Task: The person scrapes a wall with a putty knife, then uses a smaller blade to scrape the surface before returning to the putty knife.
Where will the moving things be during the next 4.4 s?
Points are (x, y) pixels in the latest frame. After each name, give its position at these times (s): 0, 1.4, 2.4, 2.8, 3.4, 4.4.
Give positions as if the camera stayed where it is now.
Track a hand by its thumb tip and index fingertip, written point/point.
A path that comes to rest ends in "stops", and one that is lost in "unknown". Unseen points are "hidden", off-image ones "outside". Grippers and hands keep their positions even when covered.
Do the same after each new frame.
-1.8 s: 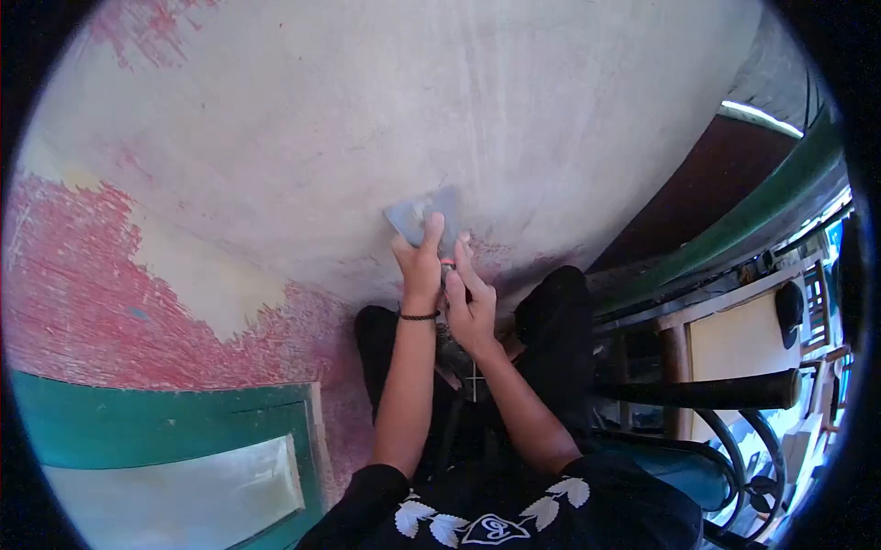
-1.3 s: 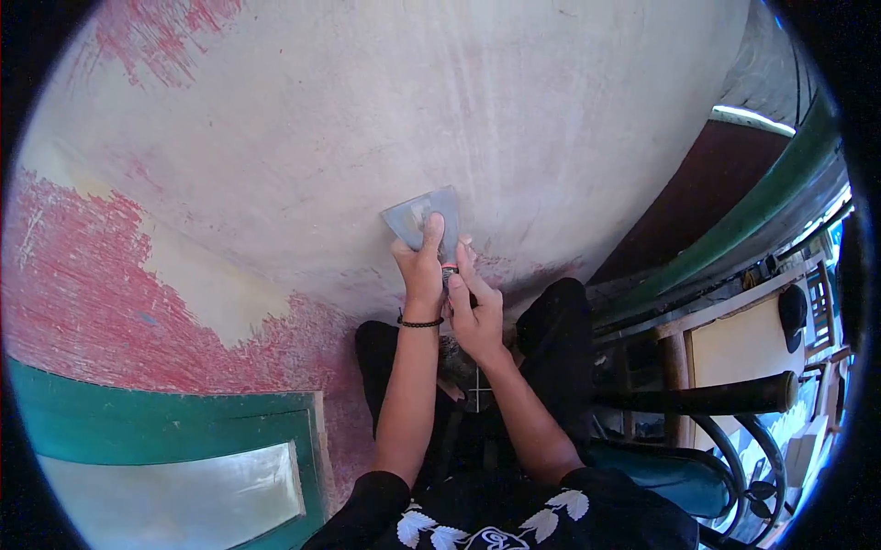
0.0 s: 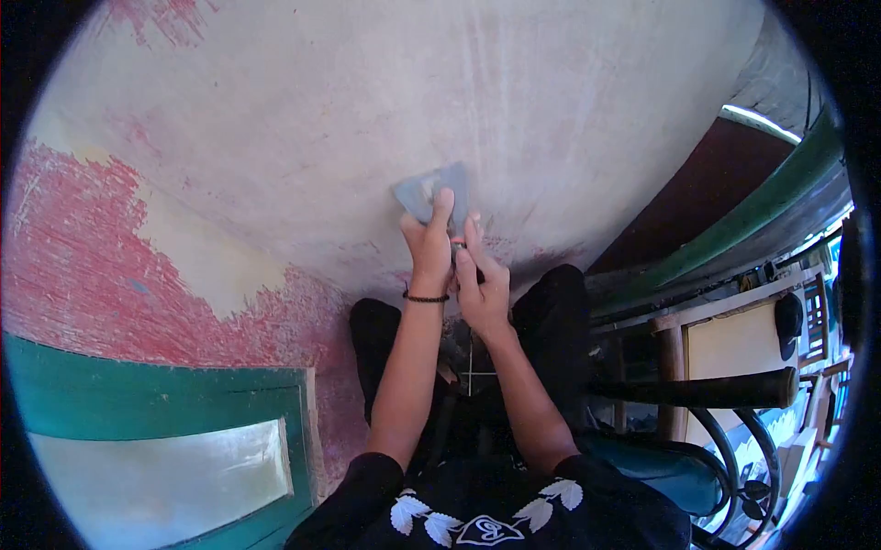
metal putty knife with black and orange handle: (447, 221) (436, 217) (443, 259) (440, 231) (446, 237) (444, 226)
left hand: (441, 193)/(446, 200) (432, 188)/(440, 198) (441, 229)/(447, 236) (435, 201)/(439, 206) (442, 208)/(446, 212) (438, 196)/(441, 199)
right hand: (462, 256)/(470, 226) (447, 249)/(456, 218) (453, 280)/(459, 256) (450, 263)/(457, 235) (460, 264)/(467, 233) (464, 255)/(470, 221)

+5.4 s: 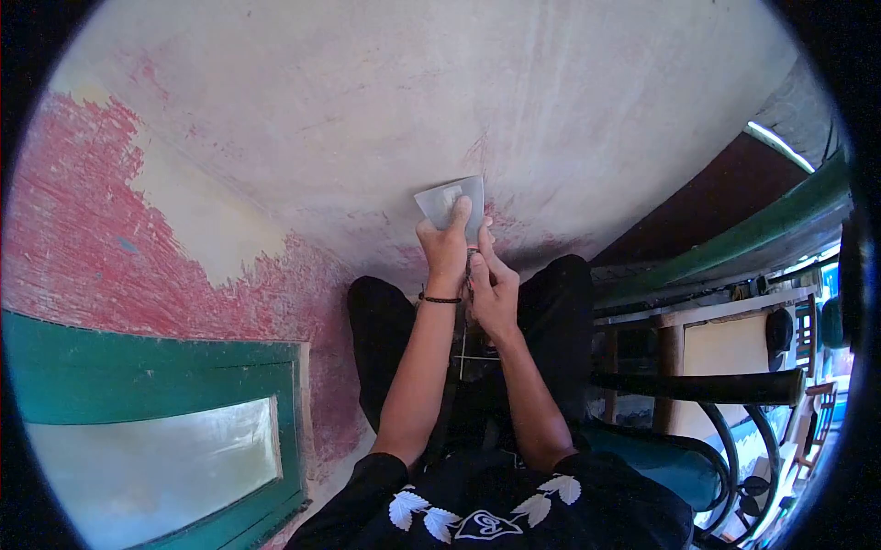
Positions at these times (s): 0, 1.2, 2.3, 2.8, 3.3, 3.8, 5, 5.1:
metal putty knife with black and orange handle: (465, 231) (474, 182) (506, 264) (530, 194) (496, 176) (485, 193) (510, 191) (514, 191)
left hand: (463, 196)/(464, 204) (471, 150)/(469, 151) (462, 267)/(462, 262) (470, 216)/(471, 213) (454, 217)/(455, 225) (447, 227)/(443, 211) (435, 224)/(432, 197) (439, 226)/(433, 197)
right hand: (474, 258)/(480, 233) (493, 220)/(489, 198) (512, 254)/(524, 247) (568, 166)/(562, 194) (509, 168)/(510, 189) (495, 202)/(499, 216) (509, 182)/(520, 209) (511, 180)/(522, 207)

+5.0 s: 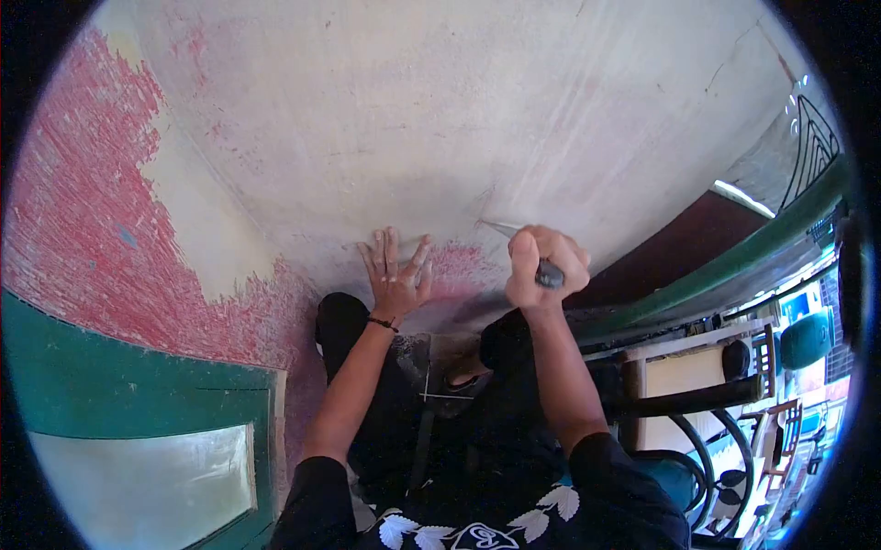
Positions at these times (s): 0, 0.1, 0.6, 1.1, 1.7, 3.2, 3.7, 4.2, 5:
metal putty knife with black and orange handle: (524, 239) (527, 239) (522, 248) (530, 249) (543, 255) (565, 258) (590, 253) (614, 249) (579, 243)
right hand: (526, 232)/(530, 255) (527, 230)/(532, 253) (524, 240)/(527, 260) (530, 246)/(531, 261) (549, 254)/(541, 265) (573, 249)/(570, 270) (607, 245)/(596, 268) (638, 242)/(623, 264) (589, 249)/(583, 264)

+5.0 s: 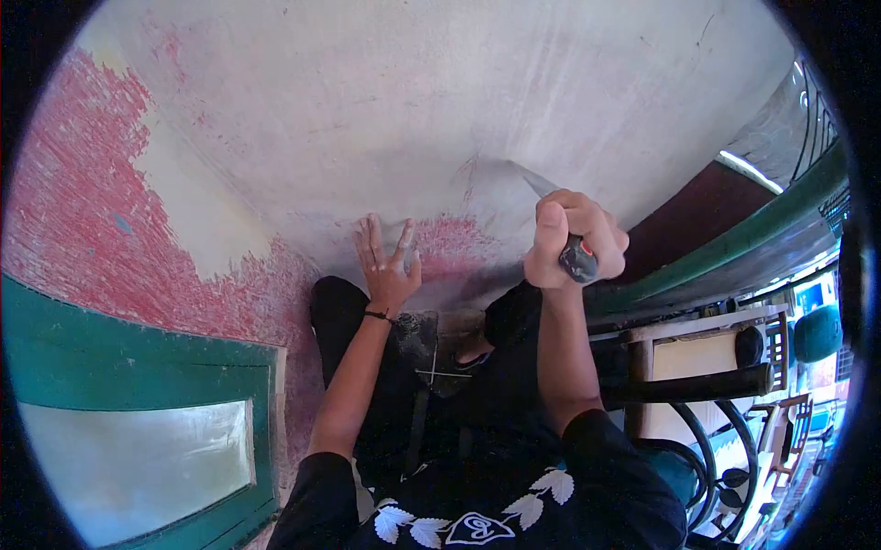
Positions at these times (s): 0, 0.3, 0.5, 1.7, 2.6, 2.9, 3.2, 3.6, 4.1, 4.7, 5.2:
metal putty knife with black and orange handle: (553, 205) (546, 222) (545, 221) (486, 293) (437, 277) (458, 261) (465, 267) (466, 265) (469, 258) (470, 258) (470, 265)
left hand: (414, 253)/(413, 222) (414, 250)/(413, 220) (414, 252)/(412, 222) (463, 297)/(460, 289) (418, 243)/(419, 240) (461, 240)/(464, 237) (466, 243)/(467, 241) (470, 240)/(469, 238) stops
right hand: (562, 210)/(561, 228) (535, 222)/(536, 240) (538, 215)/(539, 239) (536, 266)/(524, 278) (448, 295)/(458, 280) (459, 290)/(475, 266) (469, 289)/(480, 268) (471, 287)/(481, 264) stops

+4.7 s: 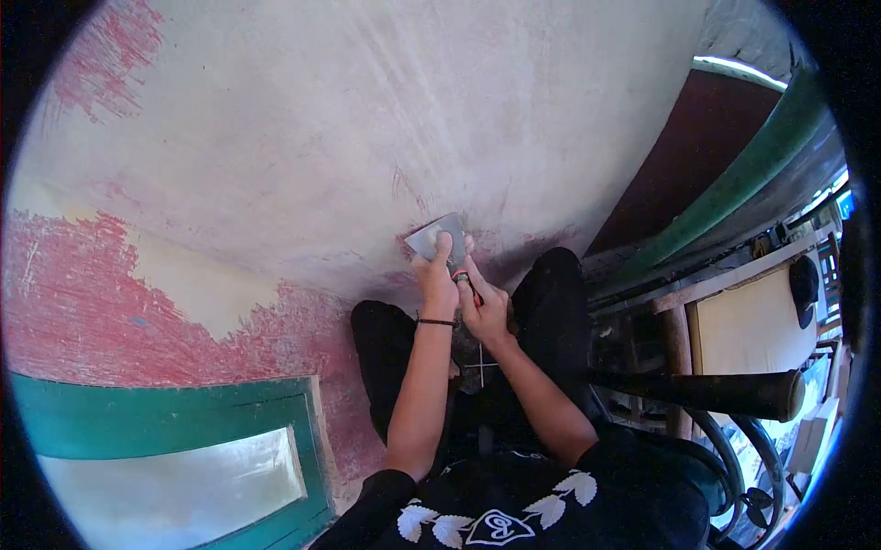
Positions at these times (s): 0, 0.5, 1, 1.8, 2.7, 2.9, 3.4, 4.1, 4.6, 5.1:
metal putty knife with black and orange handle: (452, 261) (454, 268) (451, 265) (451, 264) (451, 265) (450, 264) (449, 265) (450, 266) (451, 264) (433, 225)
left hand: (446, 234)/(450, 234) (447, 240)/(453, 239) (444, 240)/(448, 236) (443, 236)/(448, 232) (445, 238)/(450, 234) (443, 239)/(447, 235) (441, 238)/(447, 235) (441, 235)/(449, 233) (443, 234)/(448, 232) (420, 186)/(429, 180)
right hand: (464, 283)/(470, 257) (465, 289)/(471, 263) (462, 289)/(467, 264) (462, 284)/(467, 259) (461, 286)/(467, 261) (458, 288)/(464, 262) (459, 287)/(464, 261) (460, 285)/(466, 260) (460, 284)/(467, 259) (448, 255)/(455, 222)

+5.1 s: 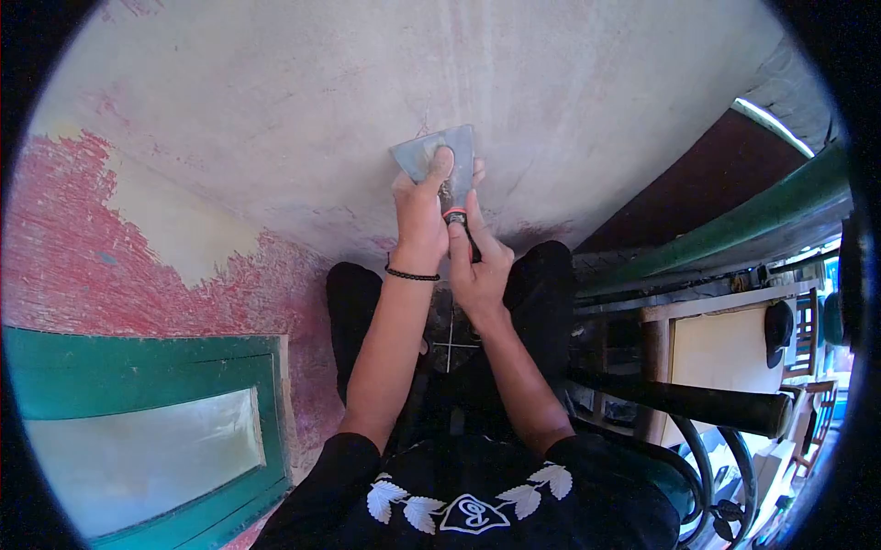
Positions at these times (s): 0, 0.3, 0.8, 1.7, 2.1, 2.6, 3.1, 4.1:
metal putty knife with black and orange handle: (449, 192) (451, 228) (452, 213) (442, 173) (455, 237) (454, 225) (460, 162) (452, 215)
left hand: (446, 149)/(454, 146) (448, 197)/(454, 194) (452, 182)/(457, 181) (443, 126)/(451, 131) (454, 206)/(459, 209) (454, 196)/(457, 196) (458, 114)/(464, 120) (449, 177)/(458, 179)
right hand: (458, 227)/(472, 194) (457, 252)/(468, 227) (460, 242)/(471, 215) (450, 223)/(467, 178) (460, 266)/(473, 237) (463, 251)/(473, 221) (469, 208)/(484, 167) (459, 251)/(471, 216)

